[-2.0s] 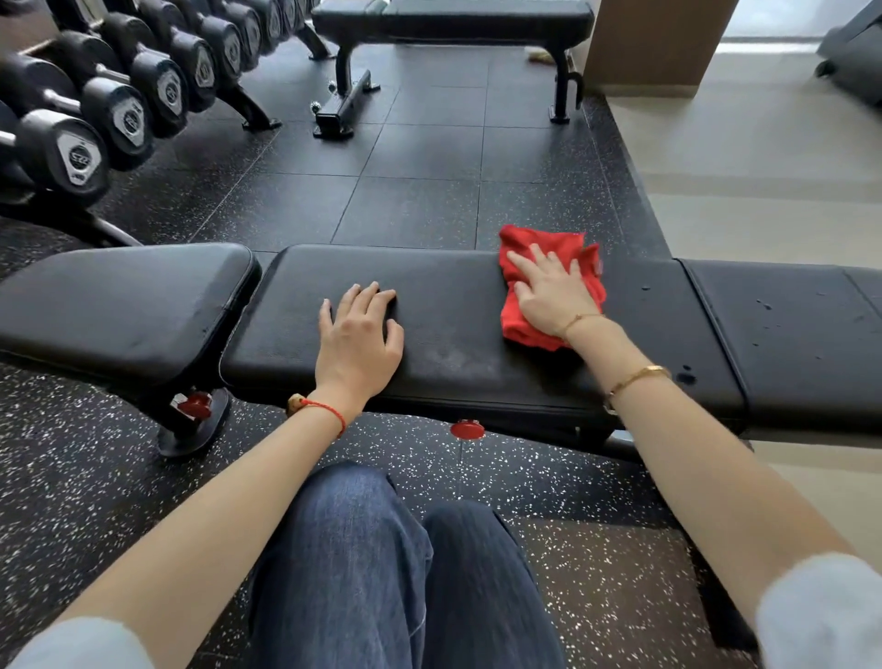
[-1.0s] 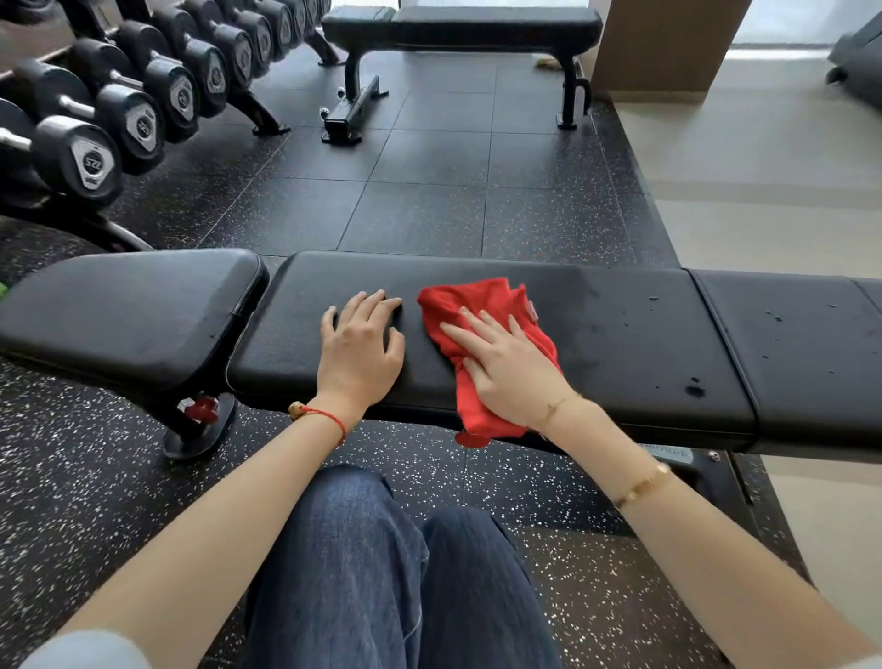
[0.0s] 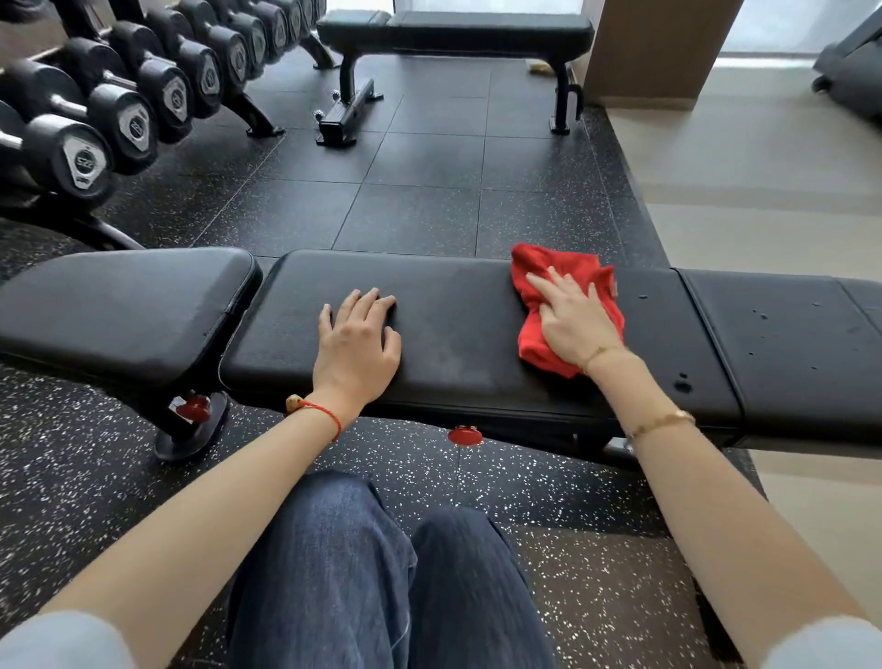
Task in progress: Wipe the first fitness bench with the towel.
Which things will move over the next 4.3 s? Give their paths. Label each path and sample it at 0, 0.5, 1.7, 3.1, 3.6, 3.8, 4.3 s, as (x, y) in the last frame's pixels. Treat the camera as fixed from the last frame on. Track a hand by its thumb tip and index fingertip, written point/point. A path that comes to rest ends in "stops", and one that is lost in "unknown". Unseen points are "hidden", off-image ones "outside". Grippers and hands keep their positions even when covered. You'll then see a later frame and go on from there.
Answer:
red towel: (566, 309) (566, 364) (653, 310) (548, 319) (581, 329) (600, 307) (650, 357)
left hand: (386, 330)/(387, 300) (398, 328)/(397, 300) (473, 333)/(470, 299) stops
right hand: (545, 303)/(530, 271) (542, 361)/(522, 324) (626, 301)/(617, 272) (518, 312)/(500, 280) (549, 324)/(535, 290) (567, 298)/(558, 267) (617, 349)/(604, 310)

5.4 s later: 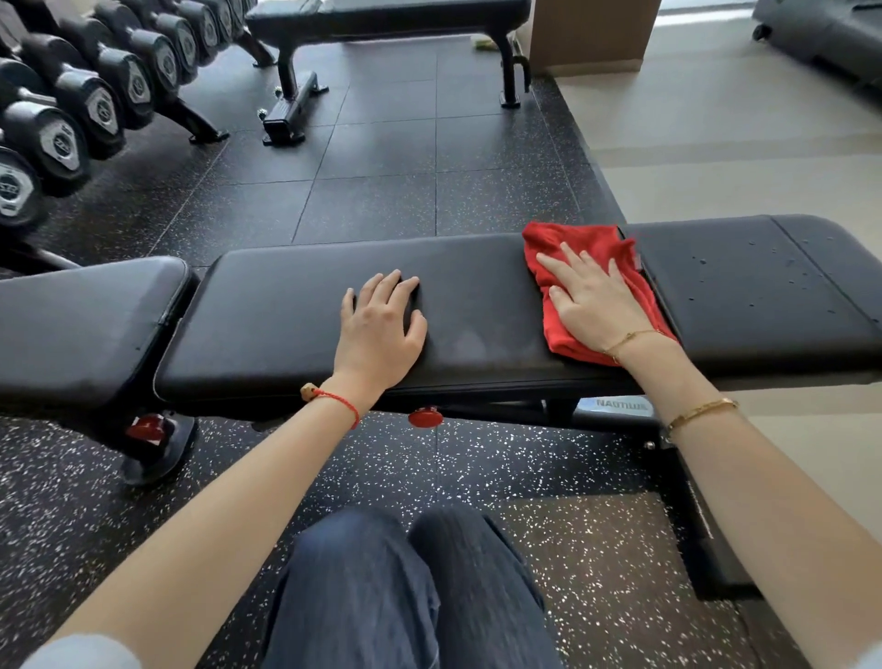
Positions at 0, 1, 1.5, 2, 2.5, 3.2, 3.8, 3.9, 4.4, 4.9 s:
red towel: (590, 291) (698, 319) (701, 308) (705, 288) (710, 277) (728, 280) (731, 278) (731, 297) (722, 273) (768, 277)
left hand: (416, 311)/(411, 278) (565, 312)/(558, 274) (570, 305)/(559, 275) (623, 290)/(608, 265) stops
right hand: (555, 286)/(543, 251) (673, 299)/(672, 266) (677, 297)/(663, 262) (680, 283)/(658, 247) (682, 271)/(660, 237) (697, 273)/(674, 240) (701, 270)/(676, 239) (705, 290)/(677, 257) (693, 263)/(670, 234) (737, 265)/(712, 236)

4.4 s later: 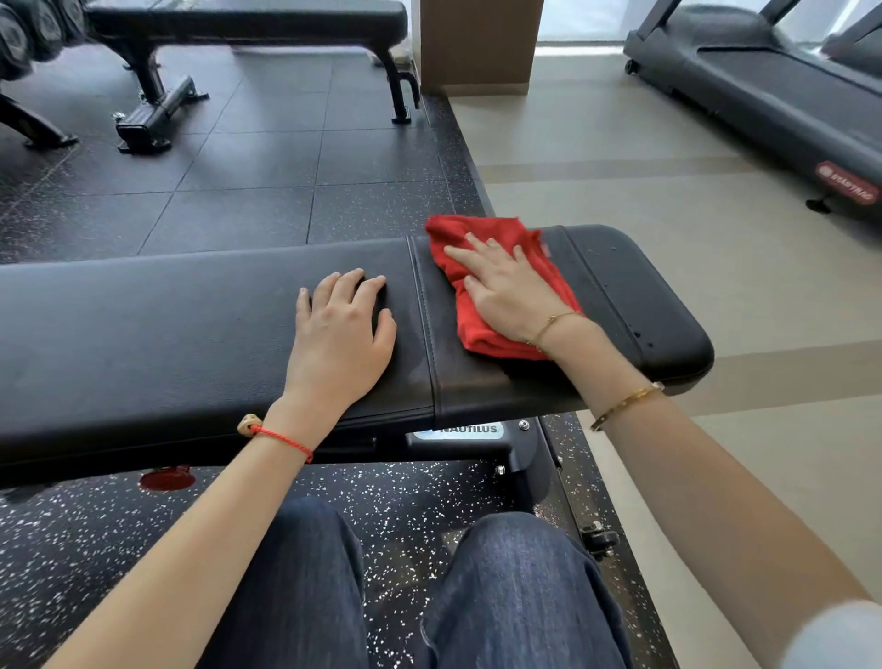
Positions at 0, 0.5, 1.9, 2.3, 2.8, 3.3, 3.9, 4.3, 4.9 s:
red towel: (500, 284) (544, 287) (550, 272) (607, 314) (531, 287) (600, 278) (567, 334) (603, 277) (593, 278)
left hand: (383, 310)/(376, 276) (384, 309)/(378, 276) (391, 315)/(389, 293) stops
right hand: (467, 274)/(448, 242) (510, 275)/(490, 244) (518, 262)/(503, 230) (577, 303)/(556, 266) (500, 278)/(480, 246) (576, 263)/(556, 234) (537, 325)/(511, 284) (574, 259)/(557, 230) (561, 268)/(544, 233)

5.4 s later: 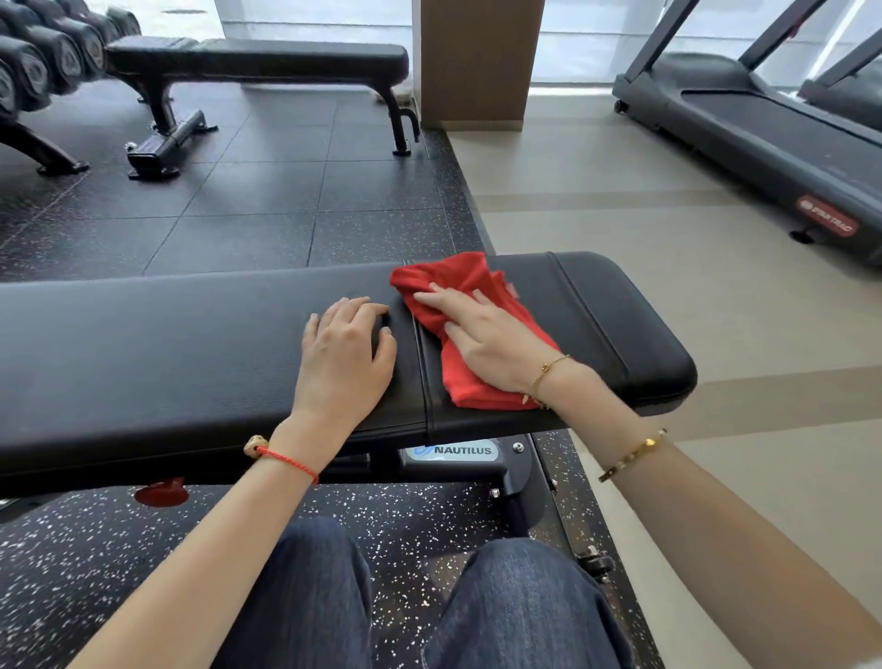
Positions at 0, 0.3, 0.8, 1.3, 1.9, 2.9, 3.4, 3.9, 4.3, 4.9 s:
red towel: (477, 330) (436, 298) (383, 319) (342, 354) (274, 369) (340, 326) (248, 382) (287, 332) (329, 372) (382, 370)
left hand: (383, 331)/(382, 309) (315, 340)/(314, 320) (238, 344)/(239, 318) (144, 356)/(147, 317) (142, 367)/(143, 328) (137, 365)/(140, 329) (138, 369)/(141, 332) (137, 365)/(142, 332) (140, 366)/(141, 331) (243, 341)/(250, 306)
right hand: (450, 321)/(418, 290) (400, 295)/(379, 263) (338, 310)/(316, 278) (298, 351)/(294, 302) (233, 367)/(223, 318) (296, 312)/(302, 273) (213, 371)/(206, 321) (248, 319)/(252, 279) (295, 353)/(297, 307) (354, 353)/(349, 305)

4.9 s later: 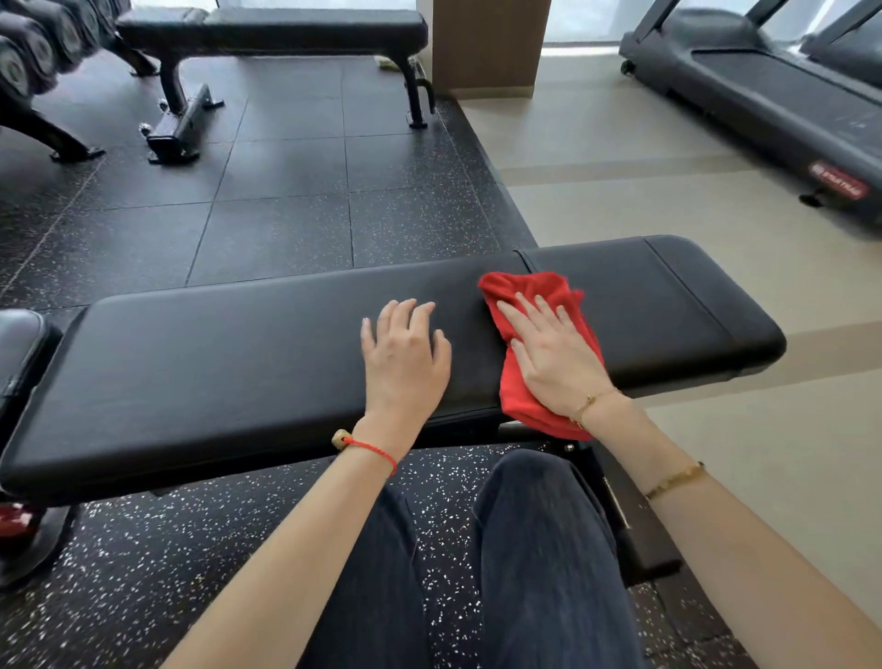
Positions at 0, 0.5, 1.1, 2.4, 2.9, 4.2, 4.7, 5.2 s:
red towel: (543, 350) (540, 307) (579, 330) (659, 300) (677, 301) (452, 318) (447, 320) (447, 325)
left hand: (435, 332)/(426, 302) (454, 337)/(446, 313) (454, 335)/(446, 307) (511, 332)/(500, 306) (511, 331)/(501, 307) (360, 350)/(360, 331) stops
right hand: (518, 337)/(505, 297) (509, 298)/(499, 264) (556, 314)/(541, 277) (631, 283)/(617, 256) (653, 278)/(640, 254) (435, 286)/(436, 248) (447, 320)/(473, 297) (445, 315)/(463, 299)

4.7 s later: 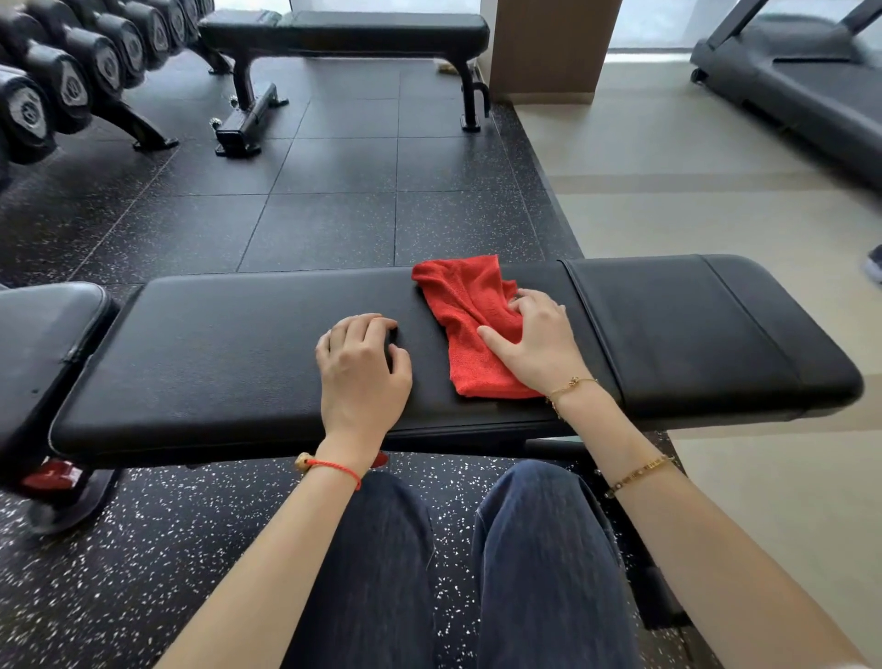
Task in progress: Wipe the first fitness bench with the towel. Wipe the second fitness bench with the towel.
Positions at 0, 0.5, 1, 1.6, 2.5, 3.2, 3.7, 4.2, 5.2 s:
red towel: (481, 327) (480, 333) (477, 332) outside hidden outside outside outside outside
left hand: (390, 352)/(391, 331) (389, 353)/(391, 332) (387, 353)/(389, 330) outside unknown
right hand: (480, 327)/(509, 306) (479, 322)/(499, 307) (475, 322)/(497, 291) outside unknown

